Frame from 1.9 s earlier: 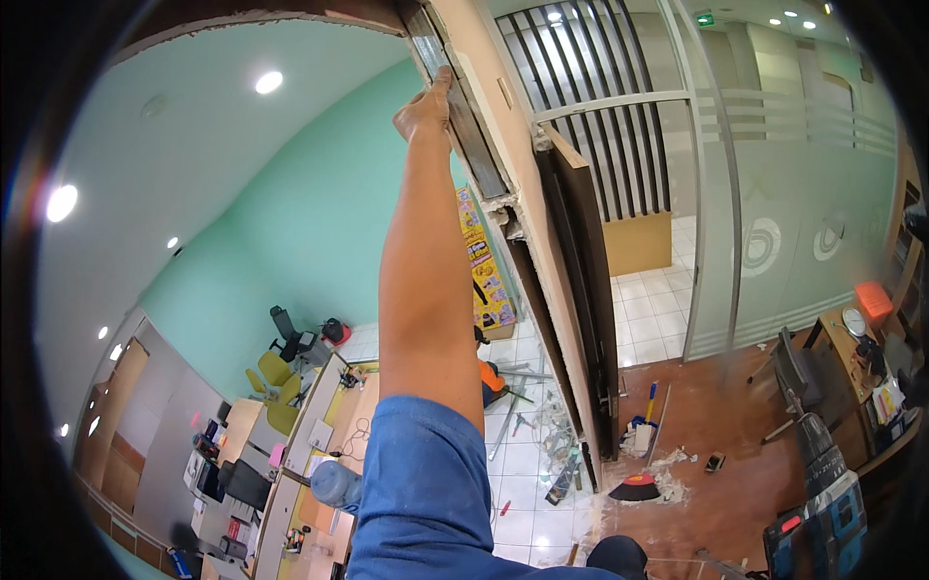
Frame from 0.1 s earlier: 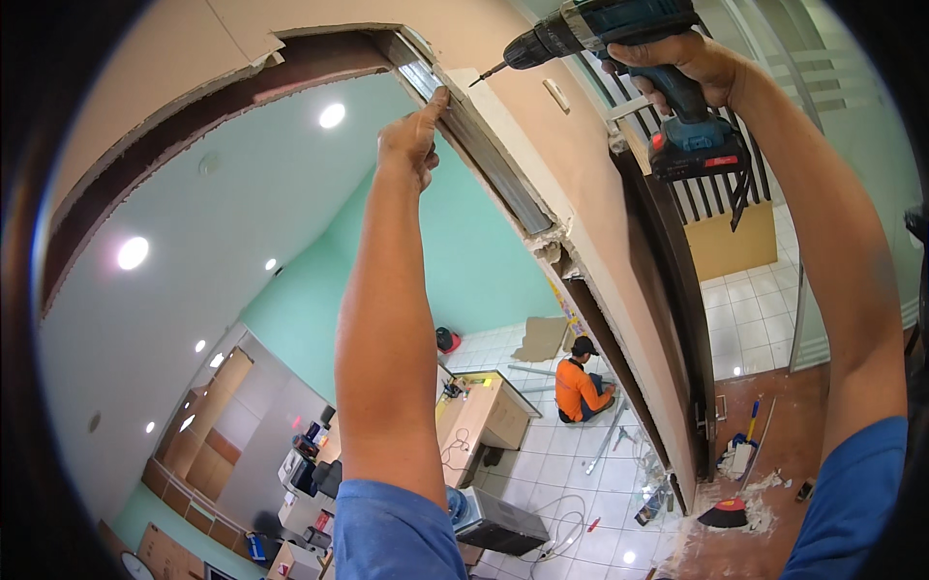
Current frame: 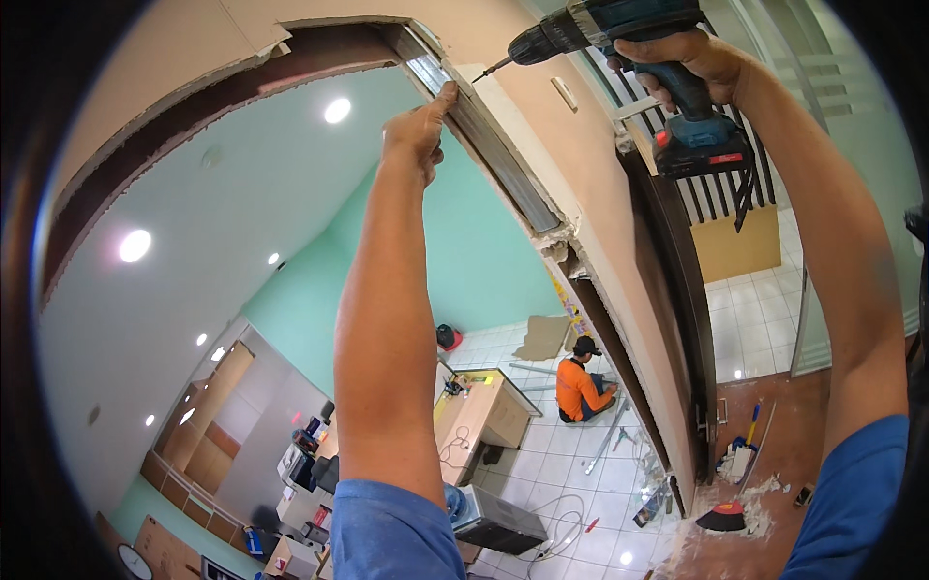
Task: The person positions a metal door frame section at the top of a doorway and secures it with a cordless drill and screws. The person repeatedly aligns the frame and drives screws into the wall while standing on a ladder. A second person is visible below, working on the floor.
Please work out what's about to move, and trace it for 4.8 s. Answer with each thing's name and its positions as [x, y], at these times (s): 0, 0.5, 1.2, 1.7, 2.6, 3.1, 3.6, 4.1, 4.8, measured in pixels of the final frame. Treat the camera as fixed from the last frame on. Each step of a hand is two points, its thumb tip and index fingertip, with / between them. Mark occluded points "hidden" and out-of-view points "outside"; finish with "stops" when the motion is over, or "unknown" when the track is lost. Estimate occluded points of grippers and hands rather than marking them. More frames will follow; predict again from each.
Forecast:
blue and black cordless drill: [653, 55] [652, 57] [643, 52] [642, 48] [635, 51] [631, 46] [627, 49] [628, 47] [803, 22]
left hand: [455, 83]/[448, 123] [454, 78]/[425, 120] [458, 82]/[444, 118] [461, 81]/[449, 117] [460, 81]/[449, 116] [461, 80]/[446, 118] [463, 77]/[446, 118] [463, 82]/[449, 123] [491, 87]/[466, 107]
right hand: [615, 55]/[621, 64] [626, 59]/[626, 62] [610, 50]/[617, 59] [612, 48]/[619, 61] [608, 49]/[614, 58] [607, 51]/[618, 62] [601, 56]/[606, 67] [595, 65]/[601, 69] [829, 123]/[842, 106]

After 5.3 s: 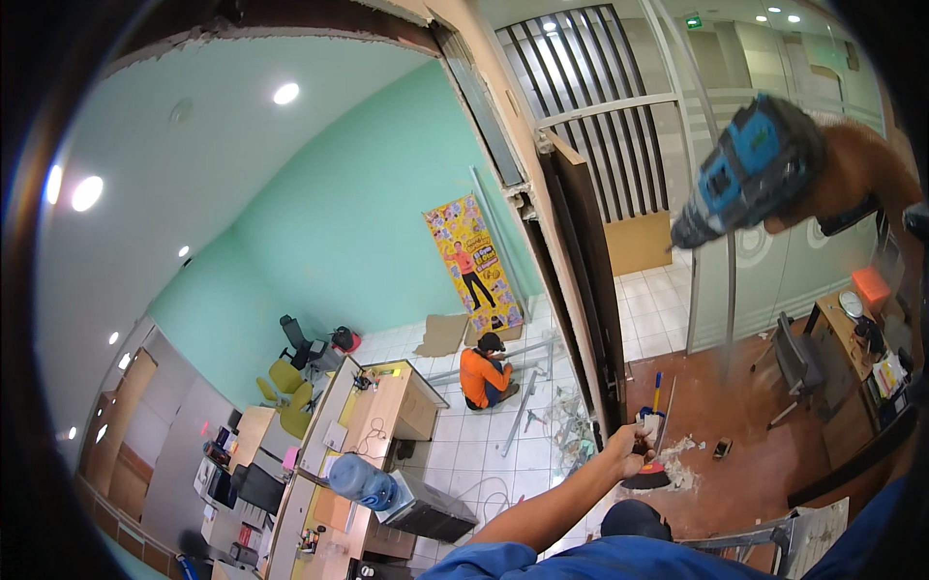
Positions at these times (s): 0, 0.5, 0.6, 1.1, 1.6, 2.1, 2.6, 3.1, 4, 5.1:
blue and black cordless drill: [755, 171] [743, 371] [740, 383] [724, 436] [729, 449] [725, 448] [731, 443] [734, 446] [738, 460] [721, 444]
left hand: [646, 433]/[649, 429] [623, 460]/[632, 452] [621, 458]/[632, 457] [622, 468]/[634, 460] [625, 463]/[641, 461] [630, 450]/[649, 449] [628, 430]/[647, 428] [633, 434]/[650, 430] [612, 428]/[625, 410] [583, 395]/[599, 398]
right hand: [782, 233]/[759, 195] [795, 399]/[774, 358] [790, 411]/[769, 372] [774, 447]/[758, 418] [746, 439]/[739, 425] [768, 456]/[743, 431] [779, 461]/[736, 427] [769, 460]/[749, 435] [774, 475]/[740, 437] [749, 449]/[708, 418]

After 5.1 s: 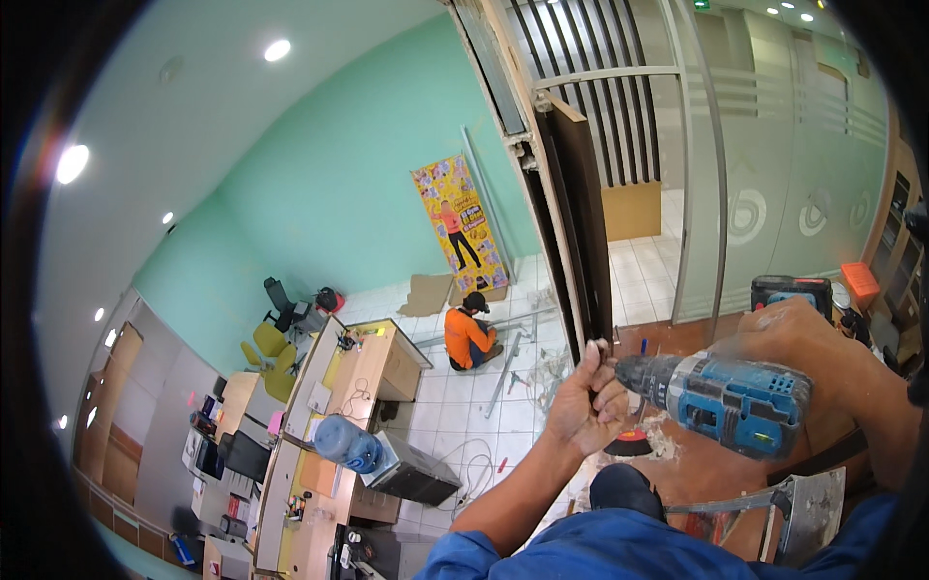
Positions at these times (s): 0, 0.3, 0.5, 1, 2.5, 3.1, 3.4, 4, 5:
blue and black cordless drill: [730, 397] [739, 389] [739, 389] [731, 387] [755, 160] [793, 153] [821, 155] [853, 174] [825, 150]
small black screw: [605, 358] [583, 332] [585, 333] [579, 320] [594, 87] [643, 75] [676, 58] [708, 66] [702, 82]
left hand: [586, 345]/[602, 348] [564, 328]/[581, 320] [566, 328]/[582, 318] [561, 319]/[579, 309] [507, 157]/[501, 156] [504, 133]/[510, 140] [498, 125]/[501, 131] [506, 138]/[510, 137] [482, 111]/[484, 131]
right hand: [756, 404]/[718, 369] [741, 372]/[721, 343] [740, 373]/[723, 342] [737, 365]/[717, 335] [719, 189]/[713, 158] [751, 171]/[764, 175] [784, 162]/[795, 183] [820, 185]/[825, 201] [799, 162]/[802, 171]

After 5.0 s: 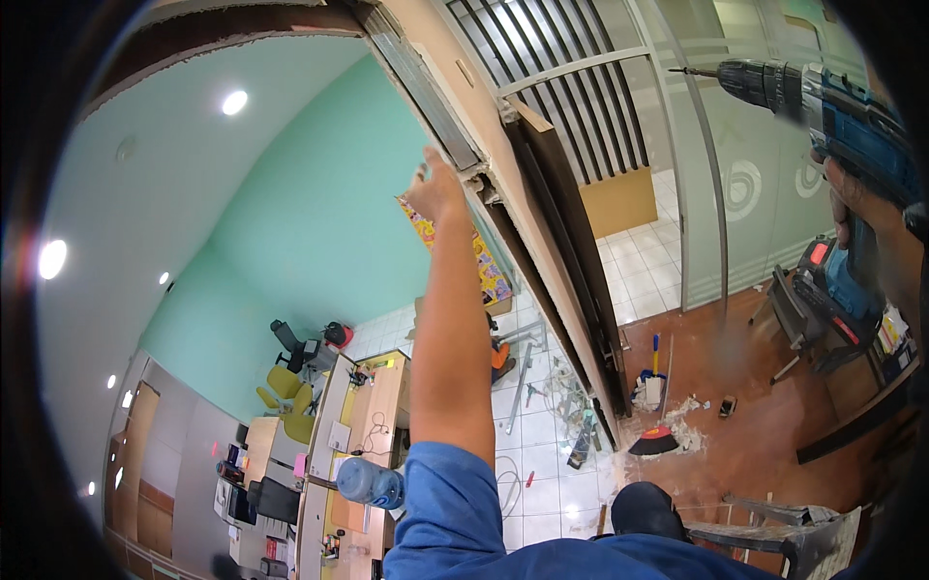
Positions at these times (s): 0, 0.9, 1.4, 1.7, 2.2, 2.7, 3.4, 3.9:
blue and black cordless drill: [849, 145] [662, 103] [597, 112] [590, 113] [585, 111] [579, 112] stops
small black screw: [676, 70] [526, 120] [478, 135] [477, 140] [476, 140] [477, 139] [475, 141] hidden
left hand: [430, 145]/[438, 165] [448, 90]/[419, 113] [445, 87]/[424, 101] stops
right hand: [818, 167]/[819, 174] [648, 109]/[648, 112] [579, 124]/[577, 126] [579, 121]/[575, 126] [581, 121]/[578, 126] [574, 124]/[573, 129] [571, 128]/[569, 129] [568, 130]/[564, 130]

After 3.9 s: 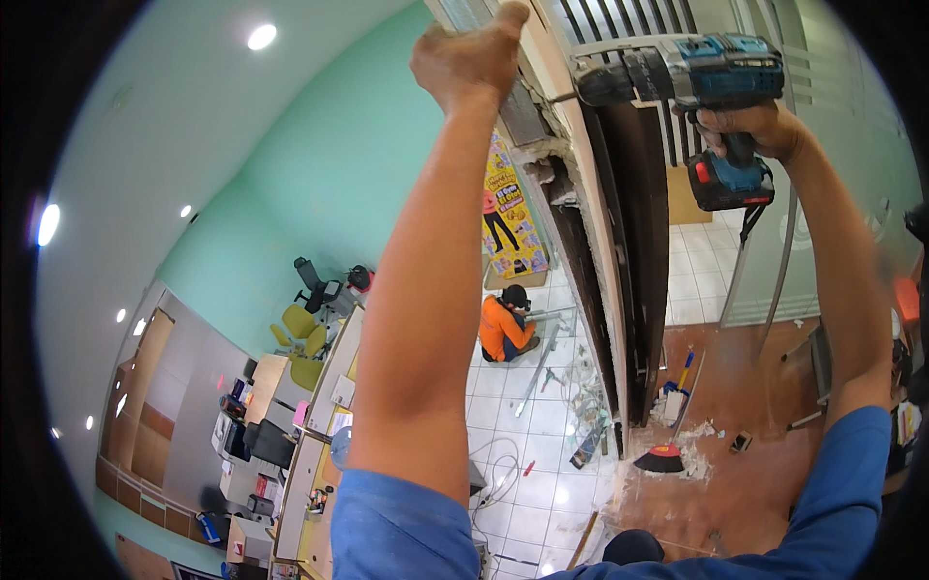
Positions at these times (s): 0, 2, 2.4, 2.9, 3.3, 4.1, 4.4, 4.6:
blue and black cordless drill: [708, 94] hidden hidden hidden hidden hidden hidden outside
small black screw: hidden hidden hidden hidden [613, 552] [591, 545] [585, 537] [587, 525]
left hand: [507, 17]/[475, 34] [654, 504]/[673, 487] [677, 529]/[693, 532] [665, 546]/[680, 534] [582, 532]/[615, 524] [554, 531]/[586, 527] [540, 532]/[595, 513] [547, 525]/[605, 496]

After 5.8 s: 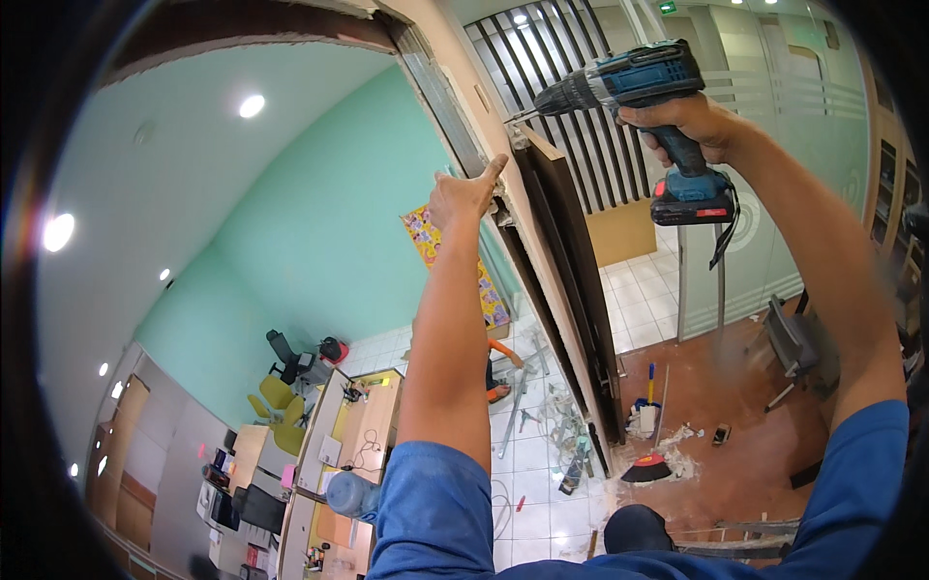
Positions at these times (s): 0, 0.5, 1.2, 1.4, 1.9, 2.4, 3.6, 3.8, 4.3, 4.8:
blue and black cordless drill: [650, 107] [603, 126] [597, 125] [596, 125] [597, 122] [595, 118] [586, 121] stops
small black screw: [509, 122] [490, 133] [482, 136] [483, 136] [483, 136] [482, 137] [480, 136] [481, 137] [478, 136] hidden
left hand: [502, 162]/[444, 187] [493, 163]/[459, 183] stops
right hand: [619, 117]/[629, 124] [579, 131]/[584, 140] [580, 132]/[579, 136] [581, 128]/[579, 133] [584, 131]/[582, 133] [579, 131]/[581, 132] [570, 133]/[575, 136] stops

